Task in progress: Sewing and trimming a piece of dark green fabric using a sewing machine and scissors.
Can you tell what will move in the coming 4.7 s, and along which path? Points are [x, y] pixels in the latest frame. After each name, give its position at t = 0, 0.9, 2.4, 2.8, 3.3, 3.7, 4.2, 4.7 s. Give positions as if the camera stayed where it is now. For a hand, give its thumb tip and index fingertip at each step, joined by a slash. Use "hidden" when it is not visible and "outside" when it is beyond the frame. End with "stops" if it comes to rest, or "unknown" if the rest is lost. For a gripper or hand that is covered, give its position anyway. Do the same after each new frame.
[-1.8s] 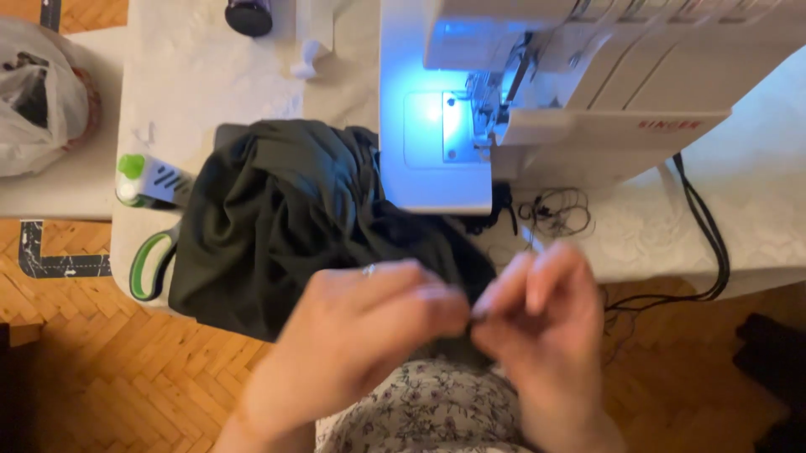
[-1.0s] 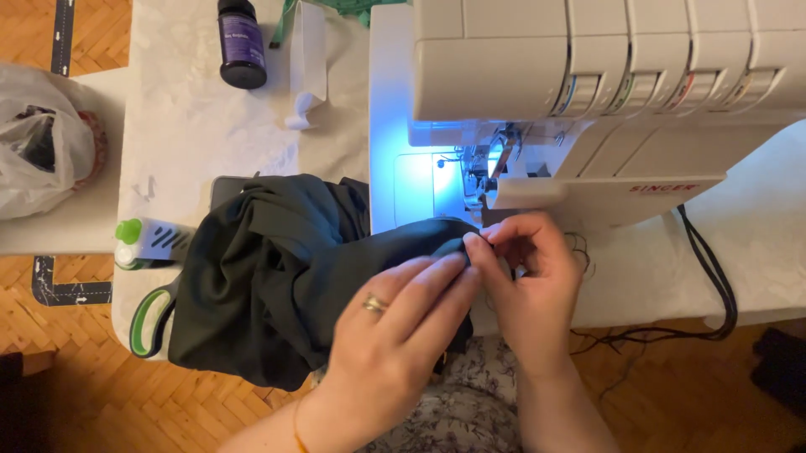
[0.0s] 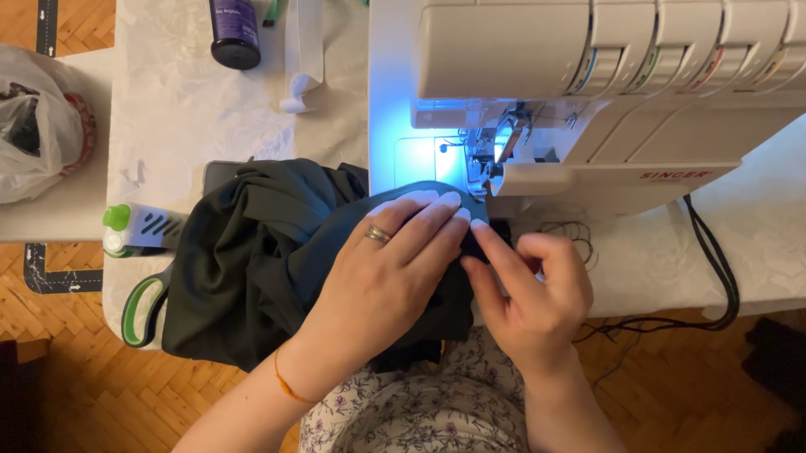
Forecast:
left hand: [439, 262]/[459, 214] [447, 250]/[461, 201] [455, 243]/[459, 196] [454, 244]/[461, 197] [452, 242]/[460, 194] [451, 238]/[460, 194] [450, 227]/[458, 183] [447, 224]/[450, 178]

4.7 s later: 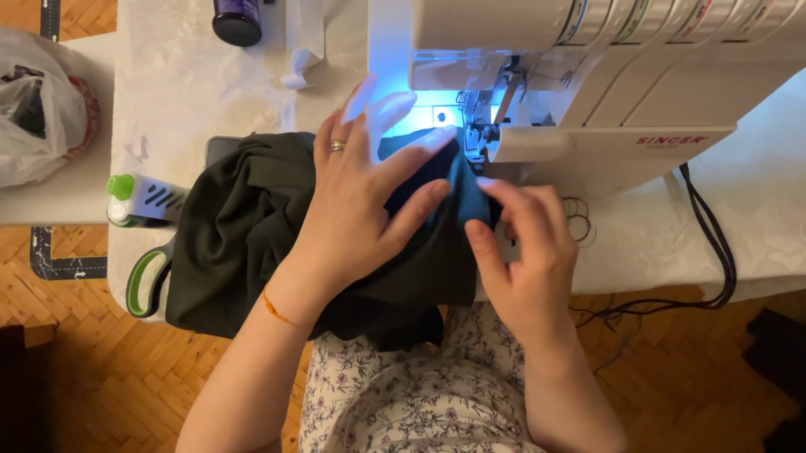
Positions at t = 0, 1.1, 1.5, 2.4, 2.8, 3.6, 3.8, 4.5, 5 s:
dark green fabric: [312, 234] [319, 219] [316, 223] stops
left hand: [440, 191]/[442, 143] [419, 226]/[397, 217] [401, 227]/[386, 221] [374, 201]/[342, 195] [329, 150]/[298, 167] [426, 217]/[434, 199] [424, 211]/[432, 200] [424, 218]/[453, 186] [435, 208]/[449, 179]
right hand: [464, 219]/[480, 185] [456, 261]/[456, 259] [451, 261]/[446, 261] [474, 249]/[471, 271] [452, 266]/[461, 281] [451, 270]/[449, 276] stops

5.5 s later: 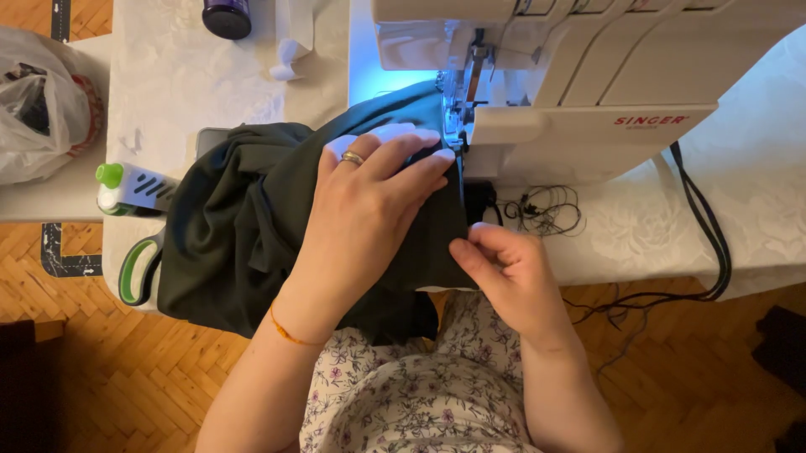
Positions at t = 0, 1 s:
left hand: [438, 185]/[445, 155] [378, 229]/[329, 155]
right hand: [455, 247]/[475, 268] [445, 246]/[438, 237]

